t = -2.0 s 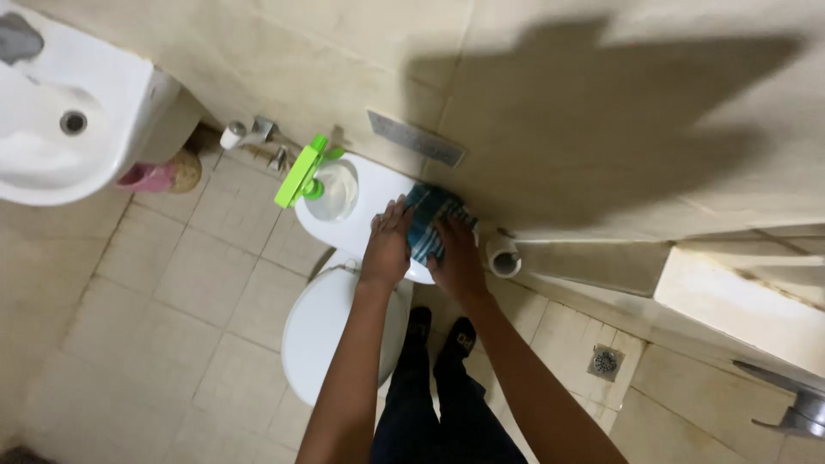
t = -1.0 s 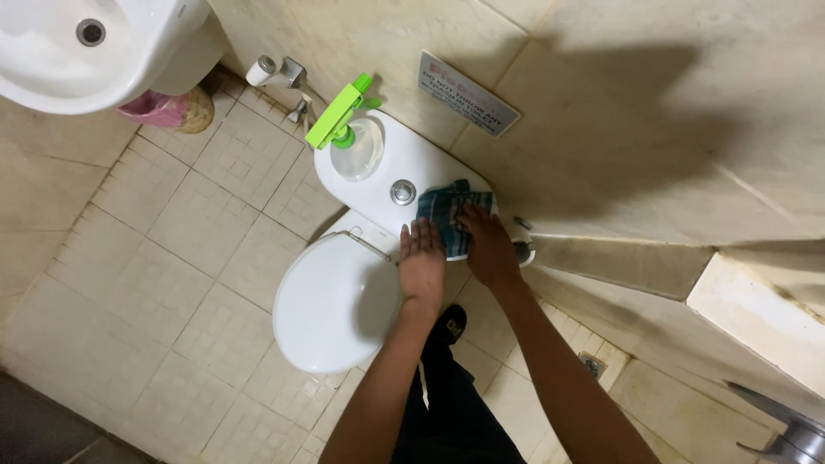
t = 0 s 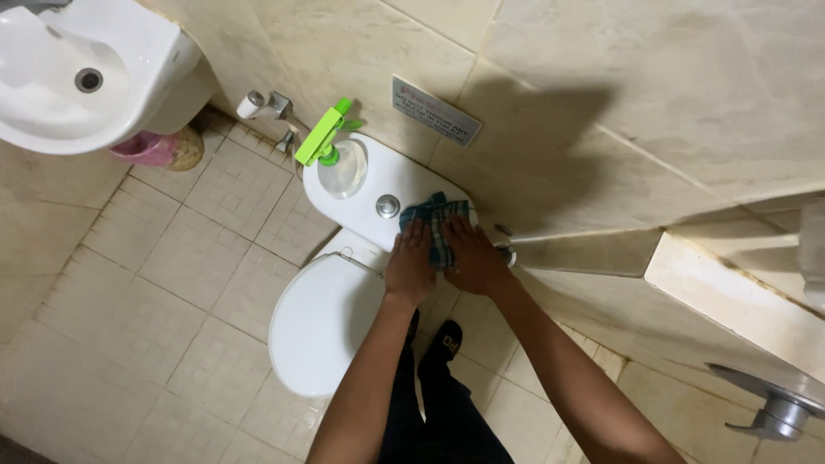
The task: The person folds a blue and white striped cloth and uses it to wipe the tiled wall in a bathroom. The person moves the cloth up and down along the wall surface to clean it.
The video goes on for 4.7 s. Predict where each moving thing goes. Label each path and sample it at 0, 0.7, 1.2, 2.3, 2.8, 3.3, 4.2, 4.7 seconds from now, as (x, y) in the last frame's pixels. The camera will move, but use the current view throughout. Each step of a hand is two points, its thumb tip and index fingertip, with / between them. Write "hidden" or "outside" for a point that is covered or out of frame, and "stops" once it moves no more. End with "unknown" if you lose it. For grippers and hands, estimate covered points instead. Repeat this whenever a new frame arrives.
blue and white striped cloth: (437, 227) (437, 242) (442, 257) (596, 441) outside outside outside outside
left hand: (430, 265)/(424, 224) (414, 226)/(421, 215) (420, 228)/(420, 227) (588, 388)/(591, 375) outside outside outside outside
right hand: (447, 271)/(443, 222) (449, 219)/(448, 207) (453, 241)/(453, 234) (677, 425)/(693, 425) outside outside outside outside

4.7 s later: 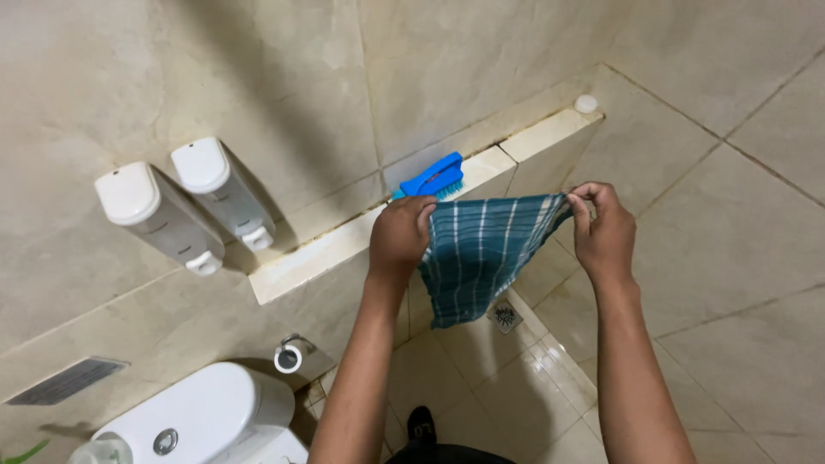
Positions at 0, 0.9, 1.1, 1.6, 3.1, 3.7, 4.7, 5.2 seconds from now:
blue and white striped cloth: (482, 251) (468, 211) (486, 204) (624, 179) (598, 162) (583, 197) (523, 241) (513, 280)
left hand: (430, 207)/(434, 201) (401, 224)/(395, 212) (414, 219)/(411, 220) (554, 142)/(561, 133) (552, 115)/(550, 107) (491, 206)/(491, 199) (419, 254)/(411, 248) (386, 276)/(382, 268)
right hand: (571, 196)/(580, 192) (500, 124)/(492, 115) (535, 121)/(527, 114) (756, 121)/(752, 116) (721, 119)/(724, 109) (718, 118)/(714, 112) (641, 133)/(640, 127) (646, 161)/(646, 153)

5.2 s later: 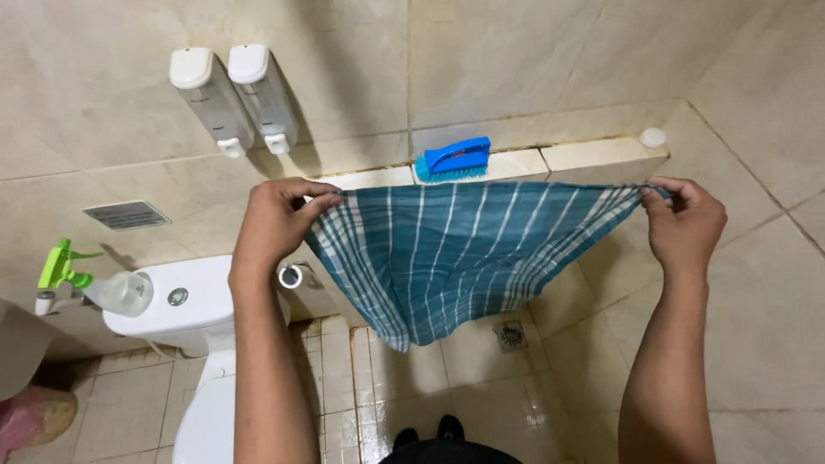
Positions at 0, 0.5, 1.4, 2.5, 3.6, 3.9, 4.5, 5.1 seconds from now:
blue and white striped cloth: (458, 251) (478, 258) (555, 202) (480, 259) (488, 267) (490, 256) (497, 247) (497, 256)
left hand: (334, 198)/(335, 191) (356, 192)/(356, 183) (412, 146)/(408, 138) (364, 258)/(375, 238) (365, 262)/(373, 254) (359, 247)/(361, 246) (355, 251)/(358, 245) (360, 258)/(365, 250)
right hand: (648, 190)/(651, 181) (679, 219)/(683, 212) (744, 133)/(760, 122) (586, 223)/(578, 212) (614, 228)/(607, 225) (640, 215)/(638, 206) (659, 192)/(647, 199) (643, 215)/(636, 198)

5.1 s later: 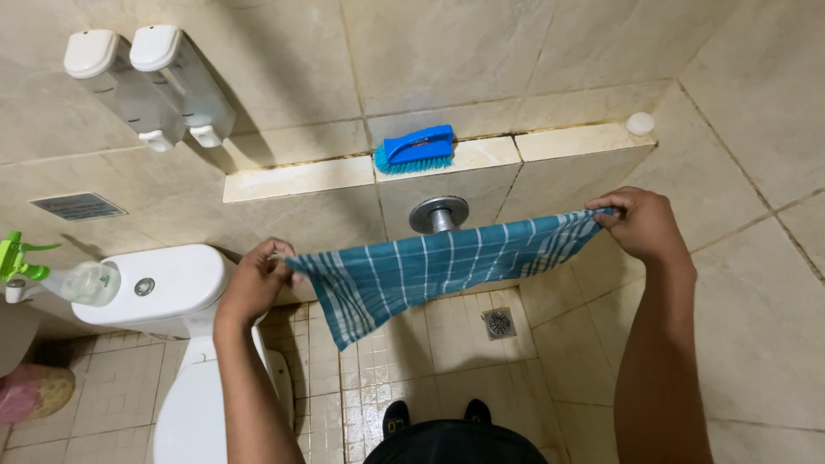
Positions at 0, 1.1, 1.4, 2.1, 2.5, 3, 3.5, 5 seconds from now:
blue and white striped cloth: (436, 266) (442, 254) (433, 257) (458, 275) (459, 298) (462, 276) (477, 279) (452, 253)
left hand: (289, 267)/(293, 258) (288, 253)/(279, 231) (274, 253)/(268, 244) (404, 250)/(400, 252) (449, 252)/(451, 254) (453, 256)/(462, 241) (437, 328)/(416, 268) (386, 227)/(380, 210)
right hand: (599, 220)/(592, 201) (621, 214)/(619, 198) (614, 222)/(610, 211) (509, 230)/(509, 227) (467, 247)/(464, 242) (466, 254)/(457, 234) (501, 231)/(492, 228) (538, 227)/(534, 219)

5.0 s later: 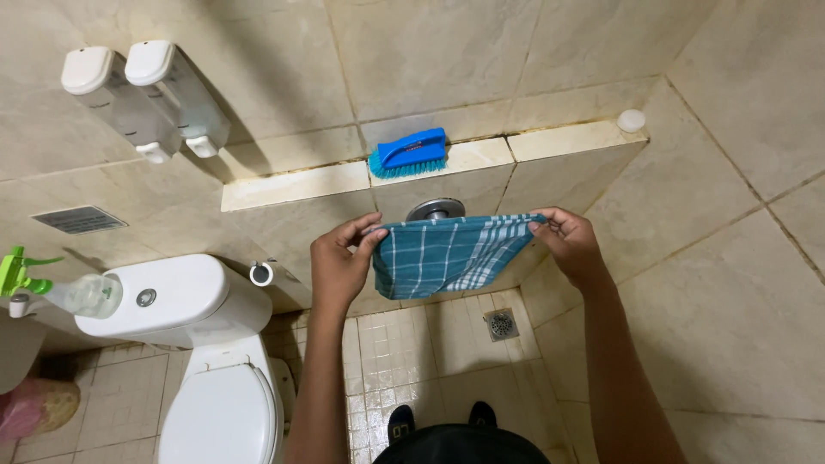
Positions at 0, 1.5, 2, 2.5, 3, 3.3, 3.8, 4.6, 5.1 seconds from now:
blue and white striped cloth: (449, 255) (435, 290) (438, 276) (452, 277) (472, 262) (464, 267) (413, 272) (451, 248) (455, 254)
left hand: (382, 231)/(376, 214) (388, 273)/(393, 273) (375, 273)/(382, 268) (388, 274)/(385, 266) (405, 255)/(402, 255) (406, 253)/(406, 248) (392, 246)/(391, 230) (373, 252)/(359, 231) (389, 254)/(385, 234)
right hand: (533, 228)/(528, 219) (486, 270)/(482, 255) (498, 249)/(512, 214) (530, 265)/(524, 250) (549, 238)/(560, 231) (540, 248)/(543, 242) (473, 265)/(433, 297) (518, 230)/(536, 201) (517, 247)/(521, 224)

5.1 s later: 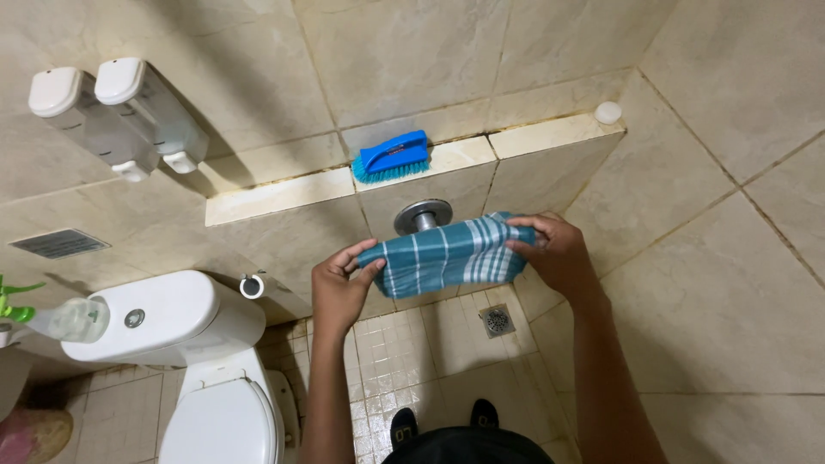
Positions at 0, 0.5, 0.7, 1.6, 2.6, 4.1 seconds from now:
blue and white striped cloth: (447, 256) (490, 247) (563, 237) (688, 231) (783, 375) outside
left hand: (381, 261)/(375, 242) (414, 237)/(414, 221) (493, 224)/(486, 192) (614, 152)/(634, 143) (695, 281)/(715, 264) outside
right hand: (508, 246)/(510, 223) (567, 242)/(566, 227) (650, 248)/(659, 227) (786, 298)/(823, 299) outside outside

